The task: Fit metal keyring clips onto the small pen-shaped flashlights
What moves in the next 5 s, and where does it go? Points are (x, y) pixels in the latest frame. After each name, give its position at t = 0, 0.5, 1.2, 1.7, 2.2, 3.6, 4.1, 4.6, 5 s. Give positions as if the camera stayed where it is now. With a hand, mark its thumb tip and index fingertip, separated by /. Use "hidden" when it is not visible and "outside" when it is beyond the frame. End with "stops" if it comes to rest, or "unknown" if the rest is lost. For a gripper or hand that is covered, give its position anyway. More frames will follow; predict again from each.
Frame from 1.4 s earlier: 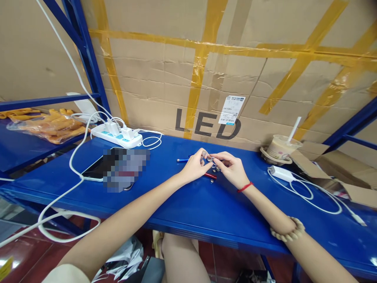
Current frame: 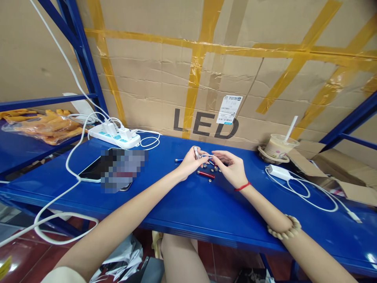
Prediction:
silver pen-shaped flashlight with keychain: (197, 153) (196, 152) (200, 155) (201, 154) (202, 155) (202, 158) (203, 159) (209, 165) (189, 145)
silver carabiner keyring clip: (206, 156) (210, 154) (208, 156) (207, 158) (209, 160) (212, 156) (213, 155) (217, 153) (201, 178)
left hand: (211, 157)/(202, 152) (211, 154)/(201, 153) (207, 157)/(204, 157) (205, 156)/(204, 158) (205, 158)/(205, 159) (219, 160)/(209, 160) (217, 159)/(209, 160) (223, 167)/(212, 165) (201, 144)/(194, 147)
right hand: (213, 157)/(211, 154) (217, 154)/(215, 150) (212, 161)/(206, 153) (210, 163)/(204, 157) (209, 165)/(203, 162) (216, 160)/(208, 152) (216, 159)/(207, 153) (218, 155)/(213, 151) (204, 176)/(199, 178)

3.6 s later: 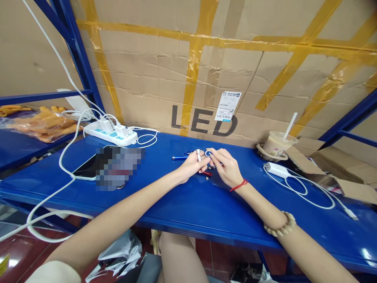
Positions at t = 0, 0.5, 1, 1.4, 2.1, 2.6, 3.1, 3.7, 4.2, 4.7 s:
silver pen-shaped flashlight with keychain: (199, 156) (200, 157) (206, 162) (185, 142) (195, 149) (202, 157) (208, 160) (209, 162) (210, 161) (208, 163)
silver carabiner keyring clip: (208, 153) (209, 153) (213, 150) (197, 176) (202, 174) stops
left hand: (216, 157)/(205, 158) (214, 156)/(205, 158) (220, 165)/(209, 163) (197, 141)/(190, 144) (209, 155)/(198, 153) (213, 162)/(205, 162) (211, 160)/(210, 167) (210, 164)/(215, 162) (211, 162)/(211, 168) (209, 164)/(212, 164)
right hand: (213, 158)/(205, 150) (212, 156)/(204, 150) (215, 153)/(210, 148) (200, 174)/(196, 176) (209, 161)/(206, 157) (211, 161)/(209, 161) (215, 158)/(213, 158) (212, 161)/(216, 161) (213, 162)/(213, 162) (211, 163)/(213, 166)

